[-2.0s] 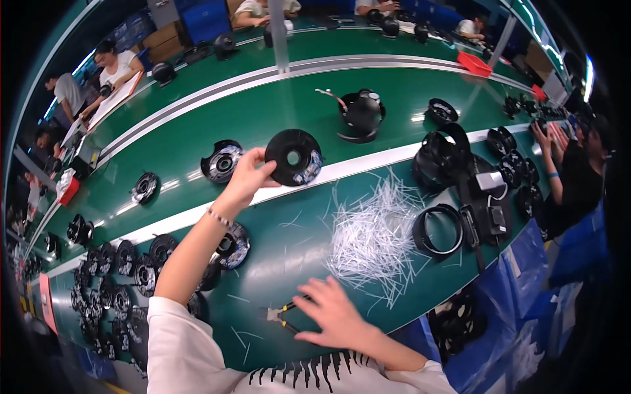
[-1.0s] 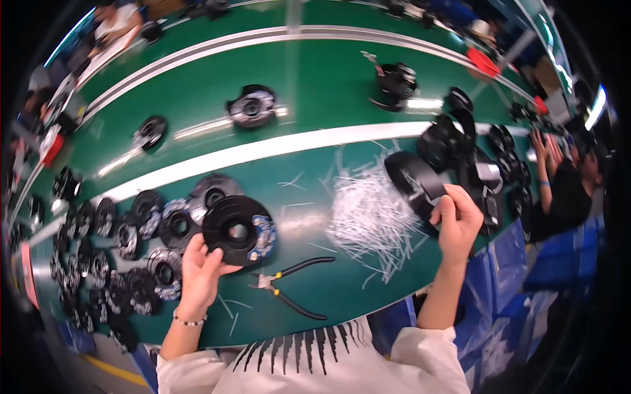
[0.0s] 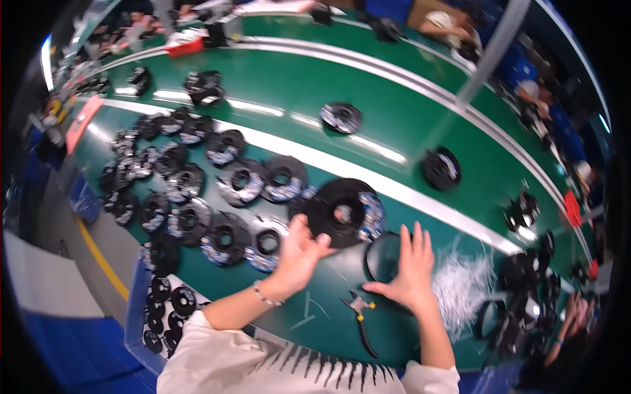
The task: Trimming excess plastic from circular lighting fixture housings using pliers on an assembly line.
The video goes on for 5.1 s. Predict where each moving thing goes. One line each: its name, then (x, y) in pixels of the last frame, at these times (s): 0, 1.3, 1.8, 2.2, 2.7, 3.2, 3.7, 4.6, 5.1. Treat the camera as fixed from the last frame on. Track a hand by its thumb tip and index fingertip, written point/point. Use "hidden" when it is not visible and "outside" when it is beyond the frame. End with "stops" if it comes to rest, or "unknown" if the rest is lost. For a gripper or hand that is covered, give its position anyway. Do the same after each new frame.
black disc with circuit board: (342, 213) (350, 253) (346, 255) (339, 258) (345, 265) (407, 187) (417, 139) stops
black plastic ring: (389, 259) (344, 259) (345, 262) (341, 262) (345, 266) (407, 185) (419, 139) stops
black disc with circuit board: (341, 117) (341, 117) (341, 117) (341, 117) (341, 117) (341, 117) (341, 117) (426, 169) (376, 223)
black plastic ring: (490, 320) (490, 320) (490, 320) (490, 320) (490, 320) (490, 320) (490, 320) (395, 293) (430, 275)
left hand: (328, 235)/(322, 212) (312, 222)/(347, 225) (321, 227)/(352, 229) (320, 222)/(352, 230) (316, 225)/(355, 233) (373, 145)/(387, 157) (365, 97)/(355, 90) (417, 162)/(419, 152) (361, 238)/(356, 211)
right hand: (372, 286)/(406, 229) (330, 295)/(358, 221) (340, 300)/(358, 221) (337, 297)/(350, 227) (336, 297)/(360, 230) (435, 292)/(477, 261) (473, 333)/(476, 331) (360, 323)/(378, 303) (398, 300)/(450, 254)

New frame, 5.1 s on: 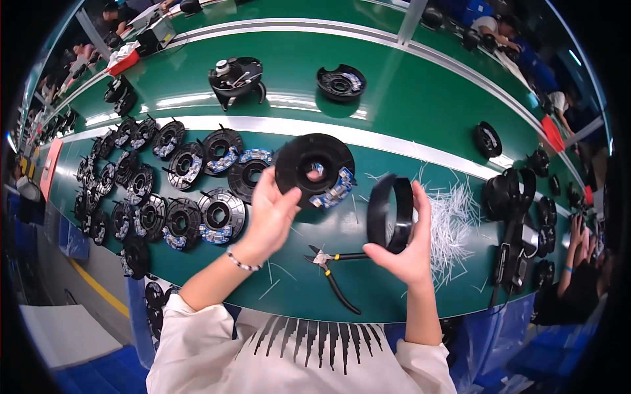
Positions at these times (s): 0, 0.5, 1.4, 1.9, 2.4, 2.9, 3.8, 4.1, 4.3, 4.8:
yellow and black cutting pliers: (330, 263) (330, 263) (330, 263) (330, 263) (330, 263) (330, 263) (345, 251) (345, 253) (363, 239) (432, 109)
black disc with circuit board: (314, 171) (328, 203) (305, 213) (292, 219) (300, 215) (308, 185) (272, 88) stops
black plastic ring: (390, 214) (331, 202) (305, 212) (294, 217) (301, 214) (309, 182) (272, 88) stops
left hand: (300, 190)/(291, 164) (290, 174)/(330, 178) (260, 172)/(313, 178) (264, 198)/(302, 184) (263, 168)/(305, 176) (270, 139)/(295, 156) (350, 74)/(353, 71) (370, 97)/(375, 96) (374, 100)/(376, 96) (386, 87)/(382, 83)
right hand: (360, 248)/(408, 184) (311, 252)/(353, 163) (293, 250)/(318, 169) (283, 252)/(309, 178) (313, 240)/(309, 215) (338, 224)/(350, 182) (367, 284)/(367, 247) (371, 268)/(370, 247) (381, 258)/(384, 235) (442, 139)/(447, 119)

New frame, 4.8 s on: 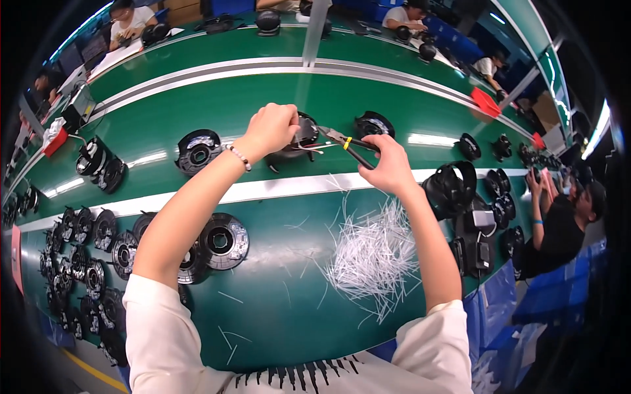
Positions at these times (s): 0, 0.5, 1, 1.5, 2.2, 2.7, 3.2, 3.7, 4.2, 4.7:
yellow and black cutting pliers: (347, 142) (338, 144) (365, 245) (272, 327) (265, 333) stops
black disc with circuit board: (221, 241) (221, 241) (221, 241) (222, 246) (210, 304) (199, 283) (190, 288) (202, 296) (186, 310) (188, 314)
black plastic ring: hidden hidden hidden (458, 182) (464, 178) (293, 306) (263, 314) (209, 303) (192, 314) (189, 314)
left hand: (297, 127)/(292, 124) (317, 128)/(312, 127) (293, 190)/(295, 174) (206, 238)/(205, 219) (181, 286)/(191, 278) (201, 279)/(212, 258) (201, 284)/(207, 262) (212, 291)/(231, 272) (192, 279)/(218, 270) (178, 272)/(230, 270)
right hand: (367, 166)/(368, 143) (366, 156)/(359, 135) (386, 259)/(384, 228) (287, 346)/(278, 310) (481, 170)/(483, 169) (331, 296)/(327, 280) (287, 338)/(277, 277) (240, 331)/(242, 252) (230, 337)/(209, 271) (238, 336)/(212, 267)

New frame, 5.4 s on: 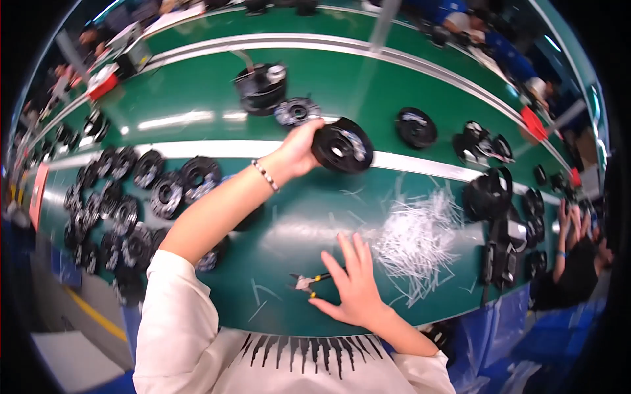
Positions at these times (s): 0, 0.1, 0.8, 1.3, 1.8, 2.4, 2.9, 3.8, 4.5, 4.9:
black disc with circuit board: (342, 146) (364, 129) (388, 111) stops
black plastic ring: (342, 146) (359, 129) (388, 111) stops
black disc with circuit board: (298, 112) (298, 112) (315, 117) (323, 117) (263, 148) (254, 158) (276, 211) stops
black plastic ring: (499, 184) (499, 184) (495, 180) (497, 180) (348, 233) (299, 250) (291, 205) (282, 204) (277, 207) (275, 210)
left hand: (321, 120)/(336, 129) (331, 106)/(343, 115) (305, 113)/(315, 97) (321, 115)/(313, 100) (251, 136)/(253, 127) (247, 170)/(242, 144) (246, 201)/(294, 190) (259, 178)/(299, 179) (245, 171)/(311, 178) (270, 200)/(302, 189)
right hand: (316, 300)/(324, 255) (342, 287)/(357, 247) (498, 172)/(499, 177) (491, 173)/(493, 179) (323, 261)/(338, 263) (310, 278)/(317, 203) (289, 229)/(335, 168) (280, 246)/(322, 158) (284, 255)/(307, 164) (278, 249)/(310, 174)

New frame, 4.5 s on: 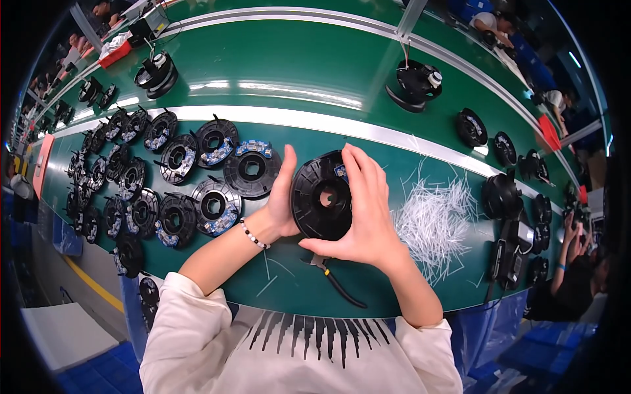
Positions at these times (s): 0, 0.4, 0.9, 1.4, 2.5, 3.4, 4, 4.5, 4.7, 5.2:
yellow and black cutting pliers: (325, 266) (325, 266) (325, 266) (348, 253) (483, 156) (478, 244) (366, 276) (302, 14) (273, 20) (277, 38)
black disc with circuit board: (325, 197) (325, 197) (344, 136) (406, 106) stops
black plastic ring: (328, 196) (327, 198) (344, 136) (406, 106) stops
black housing with motor and wires: (415, 84) (415, 84) (415, 84) (415, 84) (485, 153) (461, 131) (335, 62) (314, 58) stops
left hand: (279, 143)/(348, 159) (305, 179)/(340, 171) (317, 107)/(330, 125) (316, 55)/(317, 54) (410, 151)/(416, 134) (412, 131)/(414, 128) (333, 69)/(338, 72) (216, 46)/(219, 42) (228, 52)/(227, 47) (242, 47)/(240, 48)
right hand: (311, 237)/(350, 147) (305, 230)/(353, 158) (332, 295)/(350, 237) (376, 277)/(372, 246) (482, 196)/(501, 163) (466, 282)/(477, 228) (373, 306)/(377, 265) (341, 36)/(315, 2) (303, 27)/(277, 11) (306, 45)/(284, 30)

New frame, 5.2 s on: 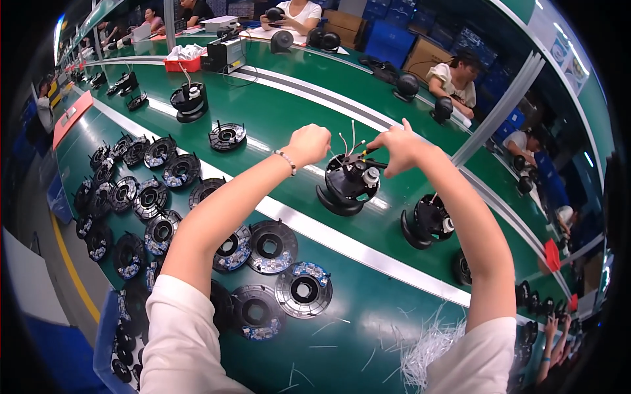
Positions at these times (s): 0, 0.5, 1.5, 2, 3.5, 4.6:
yellow and black cutting pliers: (365, 156) (390, 169) (358, 390) stops
black disc with circuit board: (227, 136) (227, 136) (227, 136) (266, 145) (353, 340) (345, 356)
black plastic ring: hidden hidden (500, 325) (500, 325) (393, 353) (340, 343)
left hand: (326, 147)/(323, 147) (345, 159)/(346, 158) (287, 147)/(282, 140) (248, 140)/(243, 143) (322, 325)/(315, 299) (312, 309)/(345, 316)
right hand: (392, 177)/(373, 149) (411, 188)/(400, 165) outside/(364, 387) (483, 353)/(496, 349) (363, 374)/(418, 327) (310, 369)/(379, 321)

